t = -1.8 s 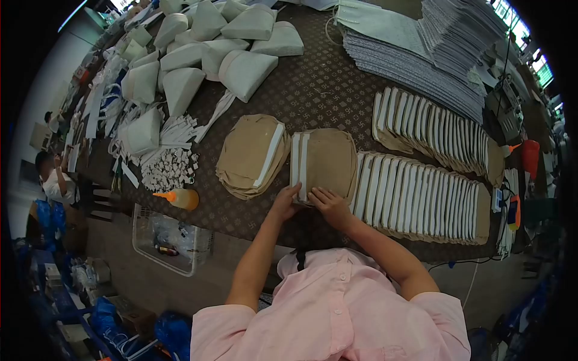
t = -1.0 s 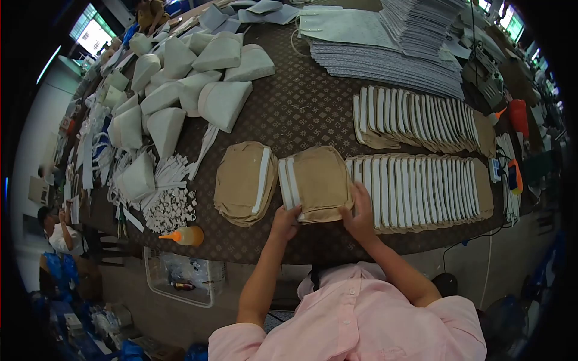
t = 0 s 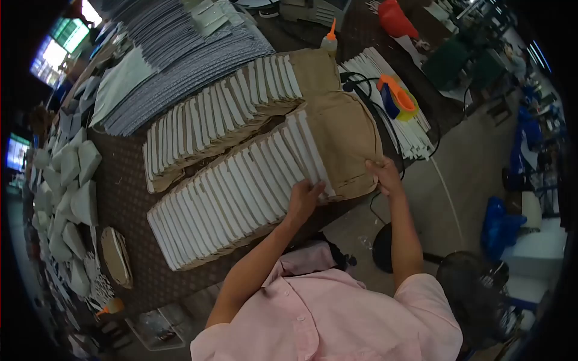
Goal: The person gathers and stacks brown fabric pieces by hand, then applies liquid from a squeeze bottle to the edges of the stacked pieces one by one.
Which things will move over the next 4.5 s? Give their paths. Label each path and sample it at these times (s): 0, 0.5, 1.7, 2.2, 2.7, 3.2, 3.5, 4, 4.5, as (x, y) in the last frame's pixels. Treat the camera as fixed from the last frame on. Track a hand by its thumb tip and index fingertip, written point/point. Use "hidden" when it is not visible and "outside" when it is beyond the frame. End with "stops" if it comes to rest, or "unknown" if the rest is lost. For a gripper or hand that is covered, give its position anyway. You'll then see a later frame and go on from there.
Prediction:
stack of brown fabric pieces with white strips: (117, 257) (117, 257) (117, 257) (117, 257) (115, 257) (104, 263) (119, 263) (111, 272) (98, 289)
left hand: (323, 180)/(318, 191) (329, 172)/(328, 181) (321, 176)/(308, 156) (174, 230)/(172, 227) (117, 265)/(110, 263) (89, 278)/(87, 272) (111, 280)/(111, 274) (94, 280)/(101, 278) (80, 300)/(84, 292)
right hand: (367, 163)/(363, 155) (360, 149)/(356, 145) (358, 150)/(365, 136) (371, 132)/(376, 125) (188, 211)/(193, 199) (116, 275)/(117, 267) (110, 259)/(118, 257) (106, 265)/(111, 265) (108, 254)/(109, 237)

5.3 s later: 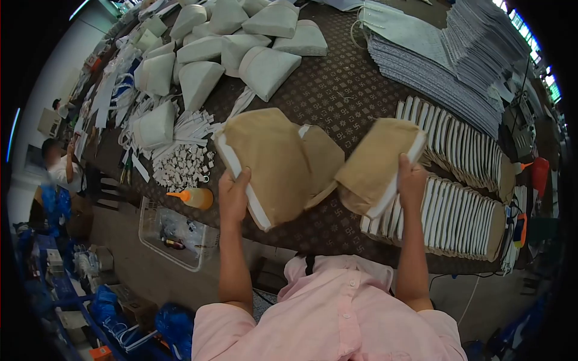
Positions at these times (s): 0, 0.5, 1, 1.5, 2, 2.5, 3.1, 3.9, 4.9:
stack of brown fabric pieces with white strips: (265, 168) (330, 175) (340, 183) (428, 211) (507, 247) (503, 233) (500, 234) stops
stack of brown fabric pieces with white strips: (322, 162) (322, 162) (322, 162) (322, 162) (322, 162) (322, 162) (322, 162) (322, 162) (301, 166)
left hand: (248, 169)/(255, 162) (309, 176)/(319, 180) (318, 174)/(322, 169) (413, 205)/(412, 199) (500, 244)/(497, 245) (495, 240)/(492, 240) (493, 240)/(490, 239) (496, 237)/(492, 236) (313, 195)/(294, 170)
right hand: (402, 154)/(396, 168) (316, 184)/(325, 156) (398, 193)/(376, 184) (443, 247)/(442, 239) (506, 269)/(505, 264) (505, 253)/(503, 249) (502, 254)/(499, 255) (502, 256)/(499, 256) (428, 224)/(427, 218)

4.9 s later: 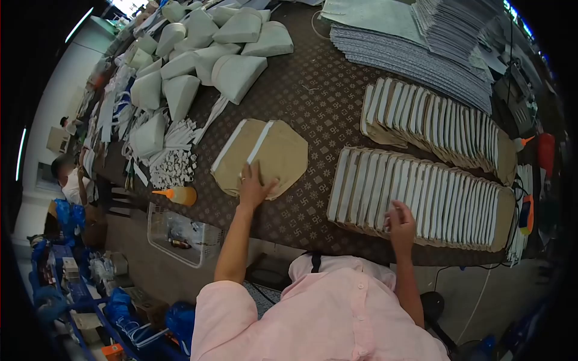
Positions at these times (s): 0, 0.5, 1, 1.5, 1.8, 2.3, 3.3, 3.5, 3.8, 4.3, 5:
stack of brown fabric pieces with white strips: (261, 159) (257, 167) (264, 167) (262, 157) (267, 160) (266, 157) (265, 156) (268, 158) (260, 161) (268, 170) (280, 165)
left hand: (277, 186)/(258, 163) (266, 194)/(268, 190) (230, 178)/(228, 178) (223, 162)/(218, 160) (222, 170)/(222, 166) (220, 180)/(224, 177) (226, 178)/(229, 173) (232, 182)/(234, 180) (233, 184)/(235, 185) (230, 187)/(236, 185) (242, 185)/(248, 187)
right hand: (393, 209)/(393, 202) (300, 177)/(300, 181) (285, 174)/(283, 168) (259, 162)/(270, 160) (263, 160)/(277, 153) (237, 190)/(235, 175) (228, 180)/(230, 176) (240, 165)/(246, 167) (267, 103)/(275, 112) (276, 83)/(280, 82) (252, 200)/(254, 191)

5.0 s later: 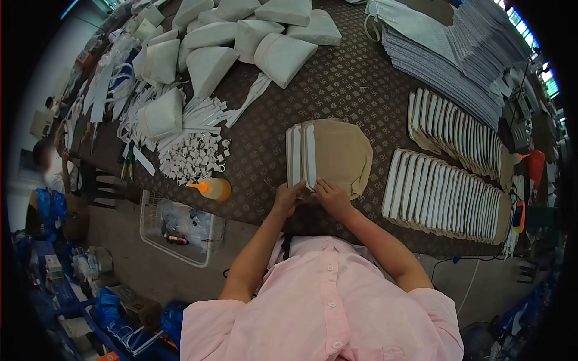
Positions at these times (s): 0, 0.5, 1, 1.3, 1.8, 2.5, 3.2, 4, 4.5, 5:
left hand: (301, 180)/(305, 182) (304, 183)/(305, 182) (304, 183)/(303, 182) (304, 183)/(303, 182) (313, 186)/(310, 183) (307, 184)/(307, 181) (294, 181)/(292, 181) (301, 163)/(292, 164) (312, 162)/(302, 160) (309, 164)/(302, 167)
right hand: (315, 196)/(318, 187) (324, 192)/(325, 186) (326, 191)/(330, 190) (327, 190)/(331, 189) (328, 195)/(332, 193) (345, 189)/(347, 186) (348, 191)/(351, 190) (348, 192)/(351, 193) (369, 159)/(385, 154) (361, 160)/(365, 156)

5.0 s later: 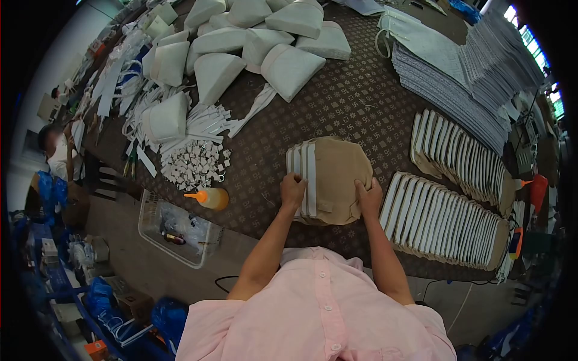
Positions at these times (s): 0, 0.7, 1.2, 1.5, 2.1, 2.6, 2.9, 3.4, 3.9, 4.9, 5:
stack of brown fabric pieces with white strips: (330, 180) (328, 181) (328, 181) (328, 181) (327, 183) (340, 173) (390, 141) (329, 182) stops
left hand: (307, 182)/(299, 185) (294, 179)/(288, 177) (304, 194)/(298, 195) (302, 198)/(302, 200) (299, 193)/(306, 200) (307, 213)/(309, 194) (305, 209)/(304, 194) (298, 200)/(295, 187) (297, 195)/(294, 178) (301, 205)/(302, 187) (302, 205)/(302, 187)
right hand: (358, 182)/(363, 179) (339, 184)/(349, 171) (313, 197)/(312, 183) (312, 203)/(314, 185) (306, 219)/(313, 194) (389, 160)/(382, 163) (391, 172)/(386, 151) (319, 210)/(322, 196) (319, 211)/(323, 197) (335, 221)/(325, 211) (335, 222)/(325, 210)

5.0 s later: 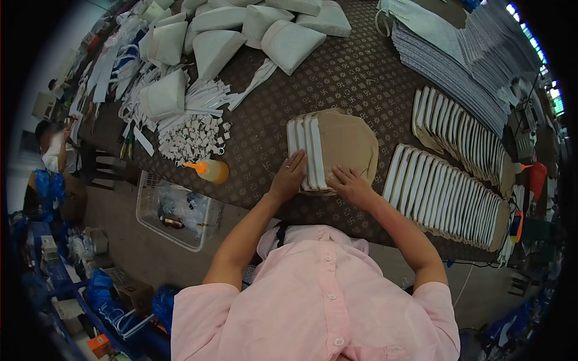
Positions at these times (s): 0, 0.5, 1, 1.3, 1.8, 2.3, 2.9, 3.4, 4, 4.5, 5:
stack of brown fabric pieces with white strips: (332, 152) (333, 152) (333, 151) (334, 151) (335, 151) (334, 151) (330, 152) (336, 157) (442, 207) (495, 261) (513, 233)
left hand: (305, 175)/(305, 156) (306, 178)/(308, 159) (314, 179)/(312, 157) (316, 180)/(315, 157) (320, 179)/(318, 157) (319, 179)/(319, 158) (310, 167)/(305, 152) (311, 167)/(313, 163) (420, 217)/(420, 206) (484, 260)/(483, 256) (503, 234)/(500, 233)
right hand: (340, 192)/(329, 180) (338, 189)/(332, 175) (336, 192)/(334, 176) (336, 193)/(339, 177) (365, 180)/(372, 174) (344, 174)/(344, 174) (342, 179)/(344, 177) (349, 185)/(351, 183) (436, 243)/(437, 237) (488, 283)/(486, 282) (512, 254)/(511, 254)

